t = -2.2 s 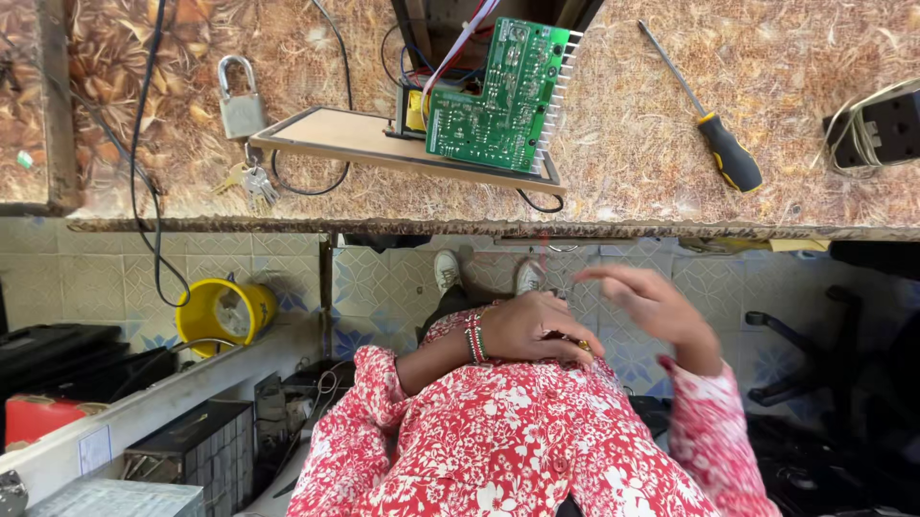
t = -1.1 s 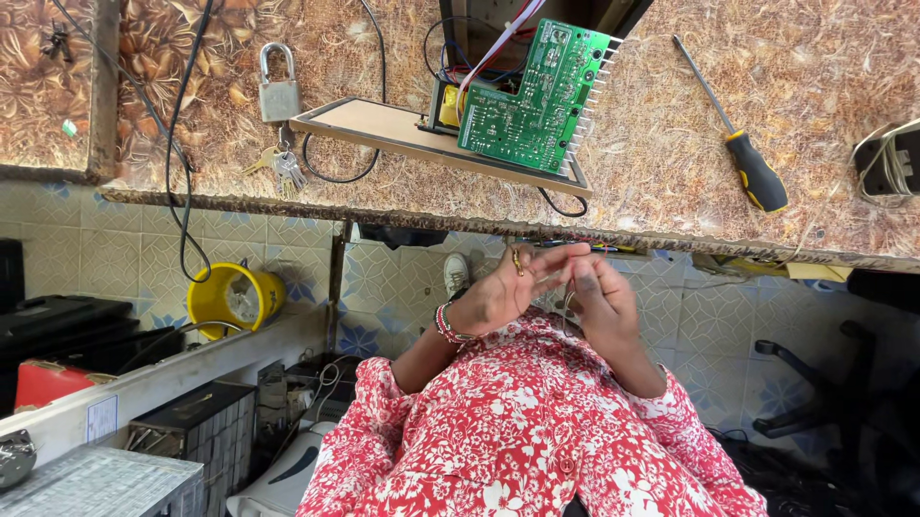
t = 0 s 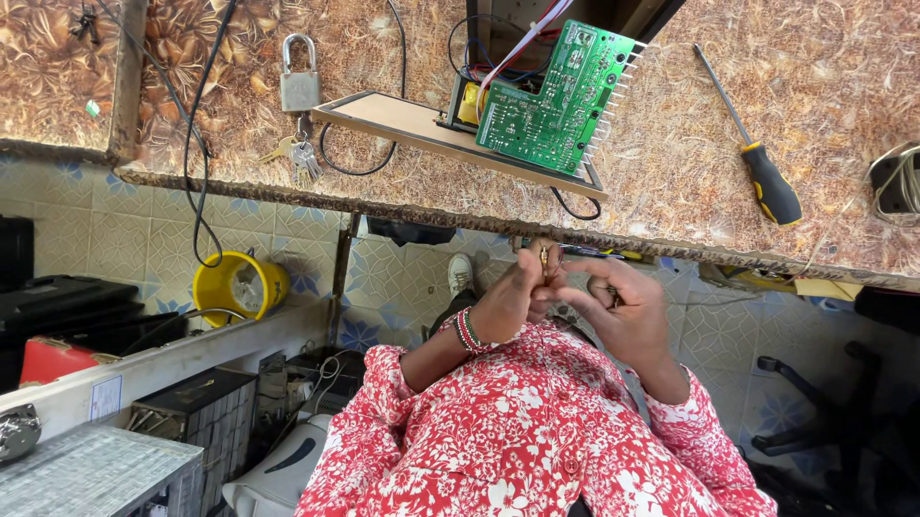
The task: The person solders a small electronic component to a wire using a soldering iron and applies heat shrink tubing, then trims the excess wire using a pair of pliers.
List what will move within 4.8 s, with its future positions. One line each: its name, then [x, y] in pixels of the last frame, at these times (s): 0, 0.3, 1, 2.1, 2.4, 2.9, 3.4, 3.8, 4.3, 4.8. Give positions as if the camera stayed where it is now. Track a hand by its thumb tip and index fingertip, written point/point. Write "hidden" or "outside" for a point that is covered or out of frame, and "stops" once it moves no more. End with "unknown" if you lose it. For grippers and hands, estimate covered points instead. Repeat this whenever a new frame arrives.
thin cable with stripped wire ends: [553, 283] [556, 283] [563, 283] [566, 275] [567, 277] [566, 276] [567, 271] [562, 272] [565, 275] [573, 279]
small silver and gold connector sleeve: hidden hidden hidden hidden [611, 275] [601, 276] [600, 274] [586, 280] [584, 286] [601, 281]
left hand: [519, 256]/[553, 277] [516, 243]/[563, 271] [547, 268]/[565, 287] [564, 274]/[529, 272] [570, 278]/[529, 270] [573, 278]/[534, 271] [568, 273]/[526, 267] [564, 274]/[523, 266] [565, 275]/[526, 268] [567, 277]/[530, 268]
right hand: [561, 295]/[568, 267] [541, 296]/[540, 283] [564, 293]/[569, 258] [597, 282]/[592, 271] [623, 274]/[615, 259] [602, 283]/[600, 266] [589, 282]/[581, 272] [598, 270]/[572, 265] [596, 277]/[583, 267] [596, 287]/[591, 274]

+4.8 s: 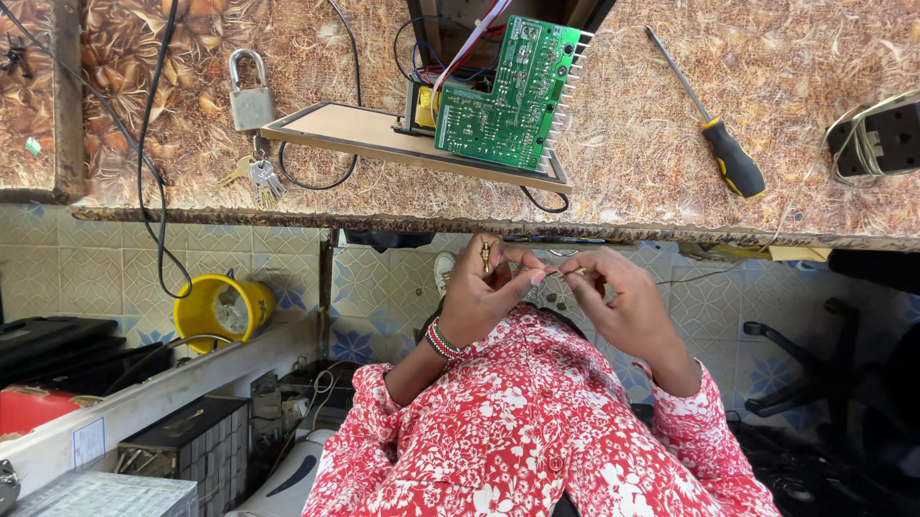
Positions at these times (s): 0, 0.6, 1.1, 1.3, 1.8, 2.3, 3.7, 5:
thin cable with stripped wire ends: [546, 273] [547, 278] [533, 270] [534, 270] [534, 274] [540, 275] [550, 271] [567, 282]
left hand: [539, 272]/[502, 267] [539, 272]/[506, 264] [541, 270]/[500, 278] [545, 274]/[505, 285] [547, 275]/[509, 284] [523, 263]/[521, 270] [554, 286]/[529, 270] [570, 296]/[526, 299]
right hand: [570, 278]/[565, 265] [579, 288]/[577, 270] [568, 281]/[572, 264] [567, 279]/[573, 263] [562, 282]/[563, 266] [551, 280]/[552, 264] [558, 275]/[563, 263] [580, 298]/[581, 288]

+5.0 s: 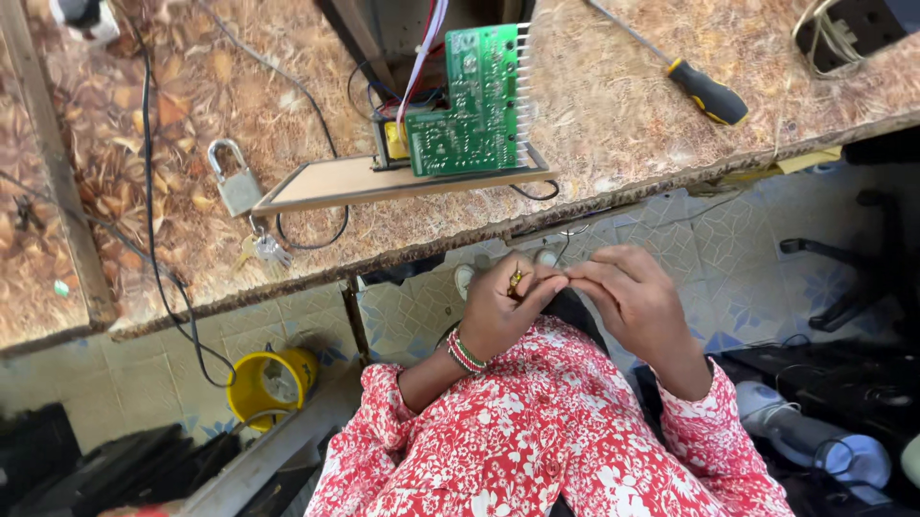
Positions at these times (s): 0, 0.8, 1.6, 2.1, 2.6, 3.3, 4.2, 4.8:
thin cable with stripped wire ends: [558, 269] [846, 273] outside outside [751, 262] [883, 233] hidden hidden
left hand: [564, 281]/[522, 298] [815, 274]/[767, 269] outside outside [749, 269]/[747, 268] [910, 241]/[897, 259] outside outside
right hand: [576, 279]/[574, 270] [891, 286]/[875, 289] outside outside outside outside outside outside

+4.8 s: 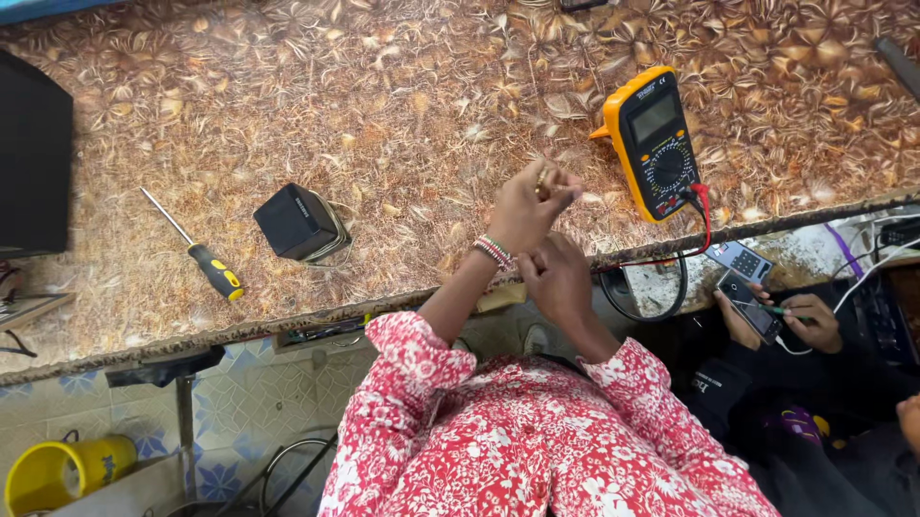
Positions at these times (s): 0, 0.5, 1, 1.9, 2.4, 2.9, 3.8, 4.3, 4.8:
thin cable with stripped wire ends: hidden hidden [508, 269] [446, 304] [444, 311] [441, 313] [523, 310] stops
grey soldering iron: hidden hidden hidden hidden hidden outside [641, 354] [627, 368] [619, 366]
left hand: [579, 196]/[564, 196] [585, 196]/[574, 195] [507, 281]/[469, 294] [446, 319]/[421, 330] [449, 324]/[420, 335] [457, 330]/[426, 342] [530, 310]/[502, 330] stops
right hand: [521, 255]/[539, 263] [535, 273]/[540, 290] outside unknown

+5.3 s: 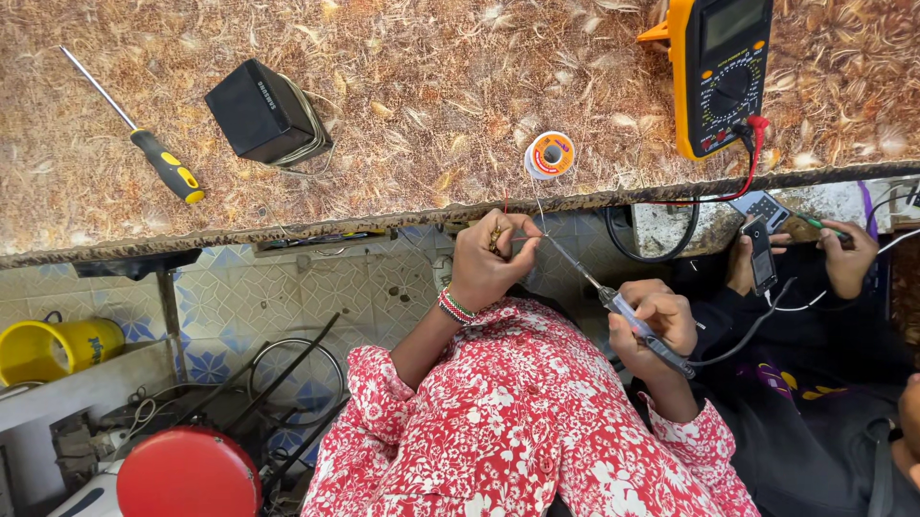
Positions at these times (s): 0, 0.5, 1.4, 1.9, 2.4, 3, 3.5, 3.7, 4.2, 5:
thin cable with stripped wire ends: [529, 237] [528, 237] [525, 236] [525, 237] [525, 237] [524, 236] [526, 237] [525, 238] [540, 267] [534, 261]
grey soldering iron: [621, 306] [620, 306] [618, 304] [618, 303] [618, 303] [618, 302] [622, 303] [620, 302] [653, 287] [591, 234]
left hand: [536, 236]/[502, 254] [534, 236]/[502, 254] [532, 233]/[501, 253] [532, 233]/[501, 251] [531, 231]/[500, 252] [530, 233]/[499, 252] [531, 233]/[500, 253] [531, 236]/[500, 254] [543, 266]/[504, 266] [534, 289]/[500, 253]
right hand: [612, 309]/[639, 315] [608, 311]/[637, 315] [608, 307]/[635, 312] [607, 307]/[634, 311] [608, 307]/[635, 311] [608, 305]/[635, 309] [613, 306]/[638, 312] [611, 307]/[637, 311] [639, 291]/[644, 270] [568, 262]/[559, 264]

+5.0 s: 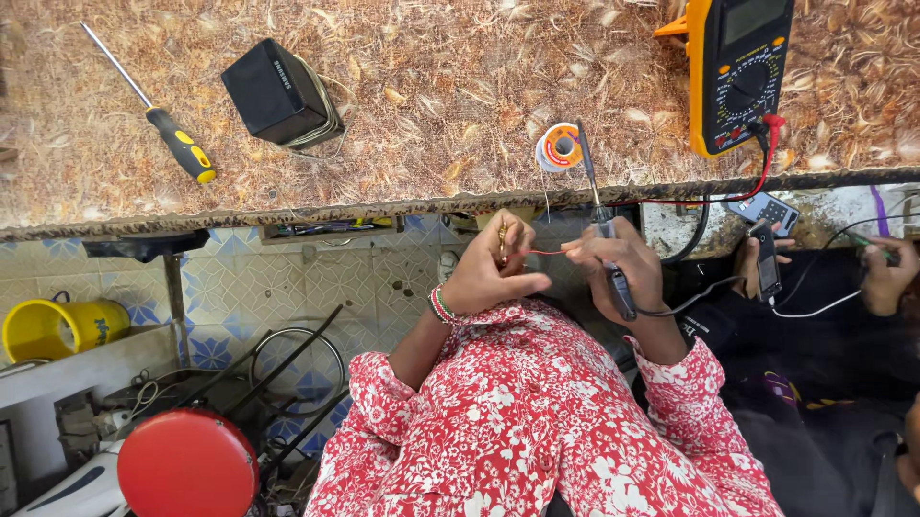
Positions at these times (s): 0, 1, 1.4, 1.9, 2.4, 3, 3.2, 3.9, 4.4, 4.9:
thin cable with stripped wire ends: [545, 253] [556, 257] [553, 250] [540, 226] stops
grey soldering iron: [604, 227] [596, 235] [625, 225] [628, 297] stops
left hand: [543, 282]/[510, 245] [554, 255]/[516, 250] [550, 251]/[512, 251] [532, 228]/[504, 235] stops
right hand: [579, 255]/[570, 257] [582, 257]/[574, 263] [602, 249]/[589, 238] [624, 305]/[641, 302] [623, 306]/[637, 307] stops

